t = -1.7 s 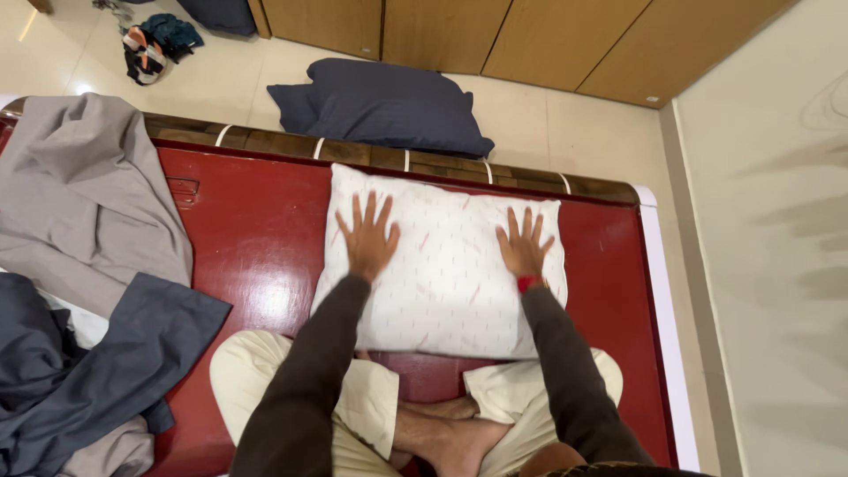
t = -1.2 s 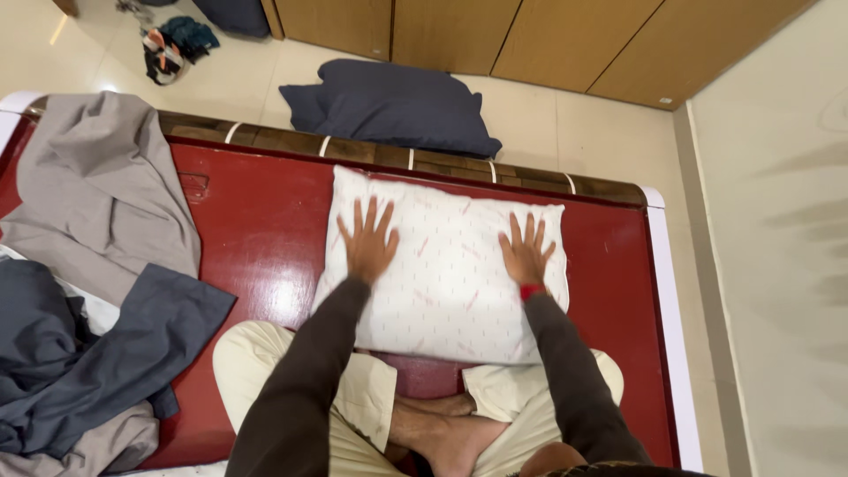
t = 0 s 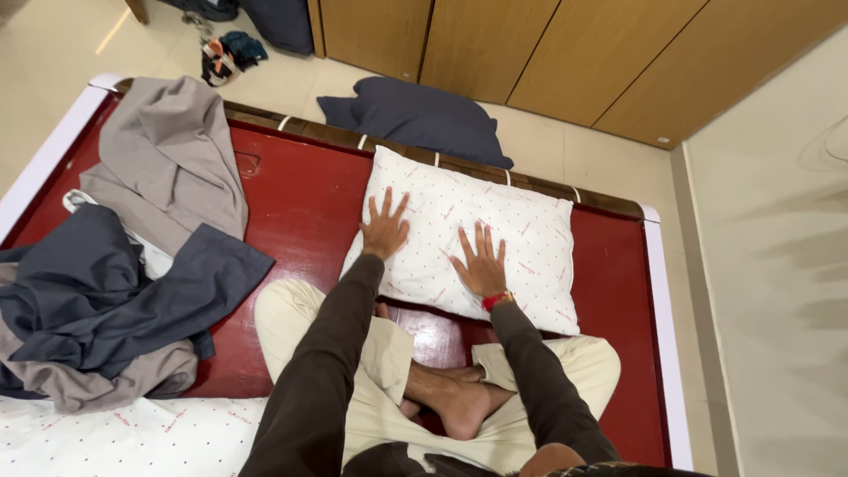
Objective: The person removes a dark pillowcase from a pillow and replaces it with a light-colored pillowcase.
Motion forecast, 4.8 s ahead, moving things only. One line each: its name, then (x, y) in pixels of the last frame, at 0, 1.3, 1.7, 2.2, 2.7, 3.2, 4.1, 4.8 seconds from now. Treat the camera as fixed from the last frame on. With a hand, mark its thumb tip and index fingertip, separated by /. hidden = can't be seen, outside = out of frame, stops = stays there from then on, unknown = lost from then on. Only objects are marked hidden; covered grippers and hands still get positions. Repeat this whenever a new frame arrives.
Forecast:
left hand: (404, 225)/(405, 197) (421, 320)/(423, 265) (408, 283)/(423, 252) (422, 234)/(424, 215) (440, 232)/(441, 204) (430, 229)/(423, 198) (359, 221)/(363, 212) (356, 249)/(343, 259)
right hand: (452, 262)/(463, 231) (517, 312)/(540, 276) (523, 332)/(535, 279) (524, 255)/(533, 251) (488, 241)/(500, 215) (499, 245)/(516, 217) (576, 278)/(571, 263) (543, 267)/(568, 255)

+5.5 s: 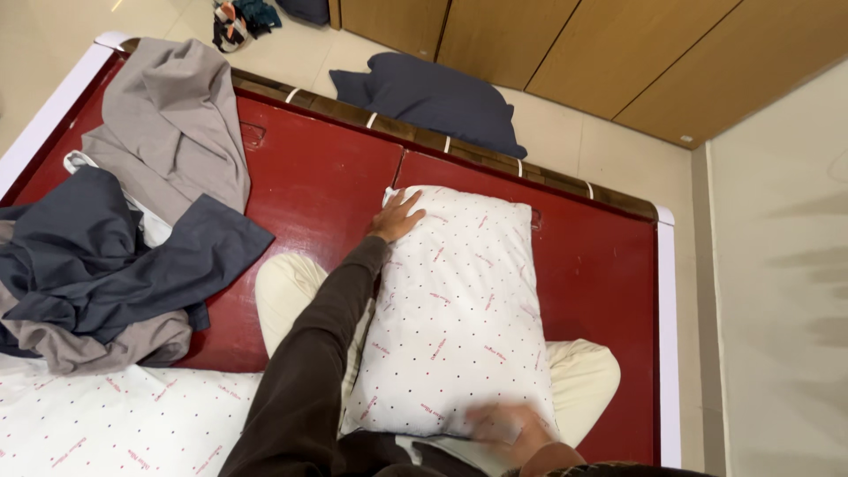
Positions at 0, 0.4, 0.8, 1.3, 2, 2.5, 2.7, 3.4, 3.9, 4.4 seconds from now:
white dotted pillow: (457, 302) (454, 322) (448, 305) (448, 311) (448, 311) (448, 311) (448, 311) (443, 316) (448, 320) (442, 319)
light grey pillowcase: (170, 130) (170, 130) (170, 130) (165, 136) (385, 149) (428, 171) (456, 127) (461, 157) (448, 161) (431, 165)
left hand: (426, 213)/(421, 190) (388, 284)/(390, 254) (174, 259)/(145, 244) (186, 196)/(171, 201) (443, 156)/(436, 108) (386, 181)/(384, 167) (389, 89)/(393, 69) (412, 160)/(413, 148) (392, 189)/(397, 178) (405, 230)/(410, 221)
right hand: (499, 401)/(494, 384) (500, 326)/(507, 300) (477, 304)/(476, 284) (460, 303)/(456, 290) (466, 236)/(508, 189) (529, 159)/(531, 135) (586, 116)/(591, 92) (403, 207)/(426, 185) (430, 214)/(435, 204) (441, 207)/(449, 202)

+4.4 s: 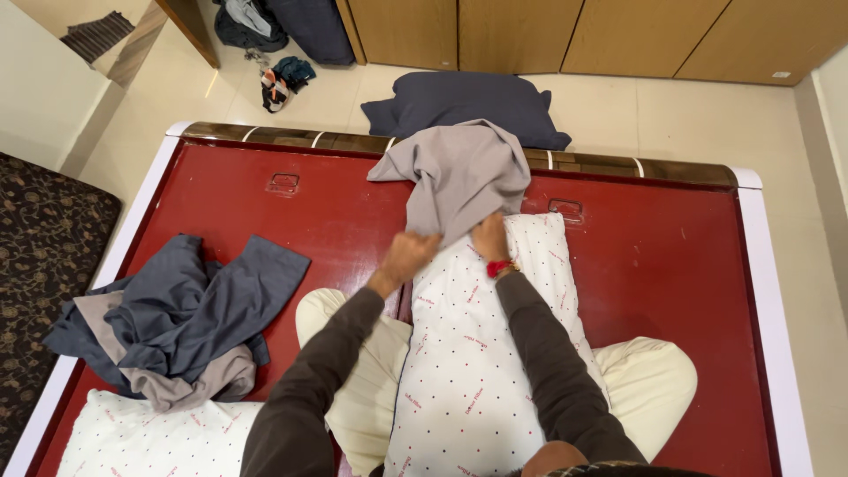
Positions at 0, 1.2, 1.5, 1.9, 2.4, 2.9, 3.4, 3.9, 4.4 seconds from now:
white dotted pillow: (480, 331) (508, 322) (509, 324) (508, 317) (498, 330) (507, 330) (500, 326) (549, 322) (519, 328)
light grey pillowcase: (457, 176) (475, 165) (474, 174) (480, 172) (484, 192) (487, 192) (480, 183) (493, 161) (467, 177)
left hand: (432, 247)/(435, 237) (492, 227)/(480, 237) (486, 225)/(475, 232) (458, 225)/(465, 208) (443, 234)/(444, 236) (447, 246)/(442, 243) (463, 232)/(460, 217) (594, 208)/(599, 205) (451, 252)/(435, 238)
right hand: (465, 219)/(474, 212) (554, 213)/(548, 205) (561, 232)/(546, 220) (578, 225)/(568, 216) (571, 238)/(572, 231) (586, 252)/(590, 244) (546, 266)/(555, 240) (607, 282)/(604, 266) (510, 223)/(500, 211)

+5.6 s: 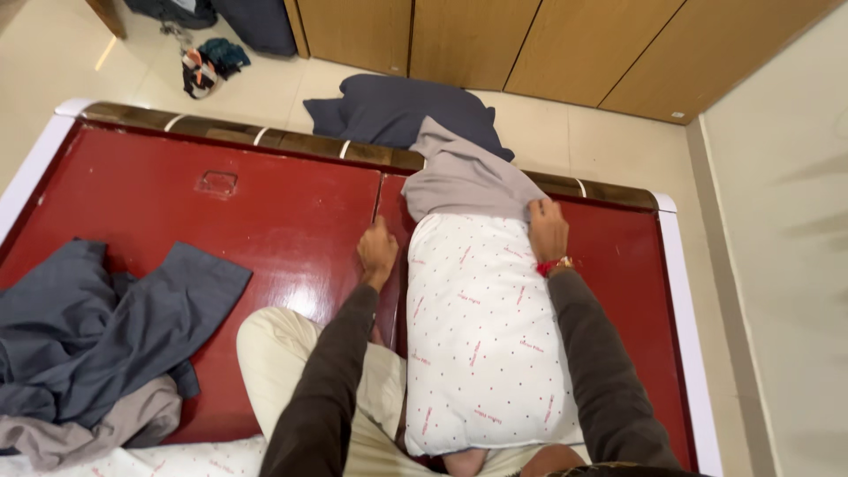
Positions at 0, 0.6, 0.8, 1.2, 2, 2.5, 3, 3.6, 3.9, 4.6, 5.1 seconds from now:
white dotted pillow: (484, 311) (481, 325) (488, 317) (463, 323) (469, 336) (470, 319) (480, 324) stops
light grey pillowcase: (466, 179) (476, 193) (480, 195) (502, 202) (479, 212) (476, 200) (493, 214) (519, 219) stops
left hand: (393, 232)/(389, 219) (451, 249)/(451, 248) (417, 235)/(410, 226) (433, 234)/(428, 212) (431, 286)/(433, 261) (417, 270)/(411, 237) (438, 256)/(439, 250) (332, 429)/(299, 411) (351, 451)/(320, 431) (355, 459)/(356, 435) (372, 468)/(375, 455)
right hand: (528, 215)/(525, 204) (551, 242)/(553, 233) (548, 261)/(544, 257) (523, 273)/(526, 268) (429, 269)/(425, 261) (507, 232)/(500, 215) (543, 271)/(549, 256) (571, 282)/(578, 276) stops

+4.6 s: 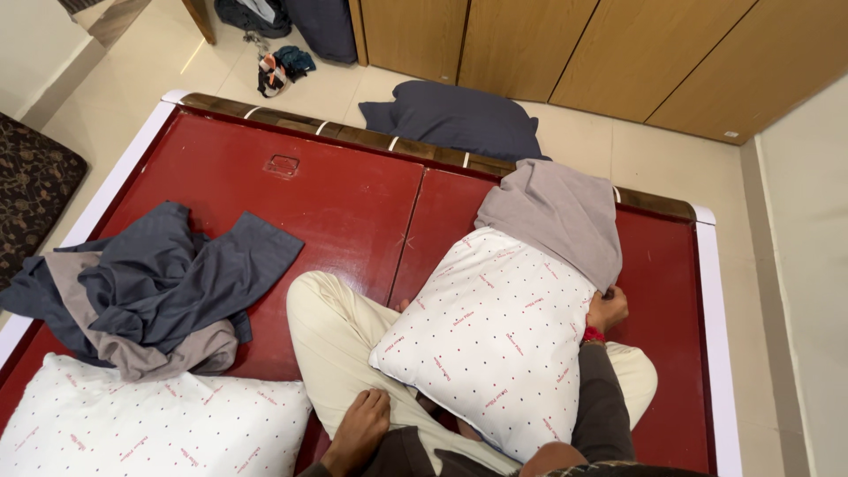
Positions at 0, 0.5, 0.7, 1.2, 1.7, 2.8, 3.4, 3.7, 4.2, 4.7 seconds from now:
white dotted pillow: (504, 315) (502, 318) (504, 321) (503, 322) (512, 320) (487, 315) (540, 267) (480, 276) (475, 290) (484, 292)
light grey pillowcase: (555, 216) (553, 219) (557, 219) (558, 217) (561, 213) (496, 202) (531, 112) (465, 163) (474, 169) (479, 178)
left hand: (378, 421)/(381, 400) (393, 427)/(397, 417) (398, 429)/(403, 418) (381, 430)/(391, 406) (471, 245)/(476, 235) (437, 236)/(435, 236) (561, 177)/(576, 144) (485, 242)/(479, 213) (434, 253)/(420, 226) (440, 255)/(437, 235)
right hand: (600, 286)/(610, 279) (600, 286)/(610, 280) (602, 286)/(611, 281) (602, 286)/(611, 281) (601, 281)/(607, 267) (537, 263)/(541, 250) (577, 255)/(571, 244) (610, 271)/(609, 262) (443, 203)/(438, 194) (528, 205)/(521, 185)

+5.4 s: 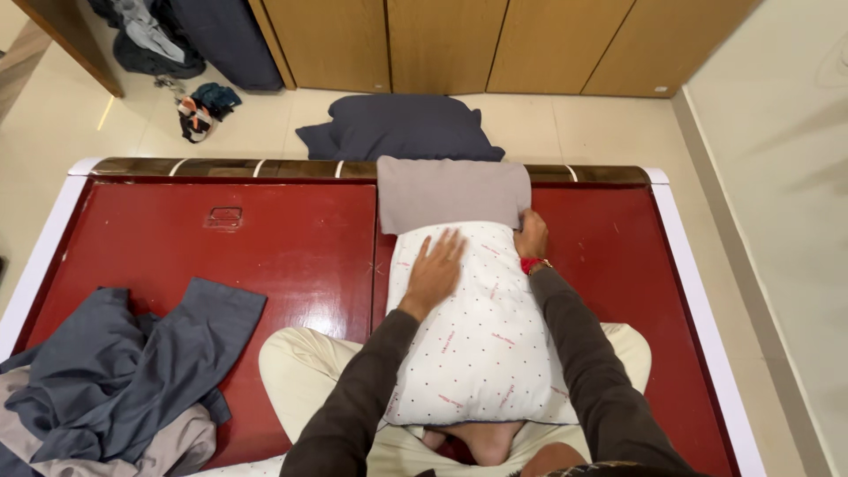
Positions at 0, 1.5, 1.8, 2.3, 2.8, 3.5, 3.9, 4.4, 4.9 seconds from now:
white dotted pillow: (466, 298) (458, 308) (455, 311) (484, 278) (451, 302) (452, 319) (464, 320) (473, 319) (462, 325)
light grey pillowcase: (453, 193) (451, 204) (453, 199) (467, 120) (422, 195) (422, 210) (445, 213) (470, 215) (448, 221)
left hand: (444, 266)/(450, 241) (401, 266)/(397, 267) (395, 262)/(395, 269) (496, 196)/(500, 159) (437, 251)/(436, 247) (398, 275)/(383, 260) (406, 269)/(401, 260) (412, 269)/(415, 269) (397, 263)/(389, 252)
right hand: (521, 229)/(525, 218) (506, 254)/(508, 257) (497, 260)/(508, 262) (527, 261)/(523, 251) (472, 246)/(466, 227) (507, 274)/(505, 265) (507, 243)/(507, 237) (524, 260)/(523, 255) (516, 261)/(516, 248)

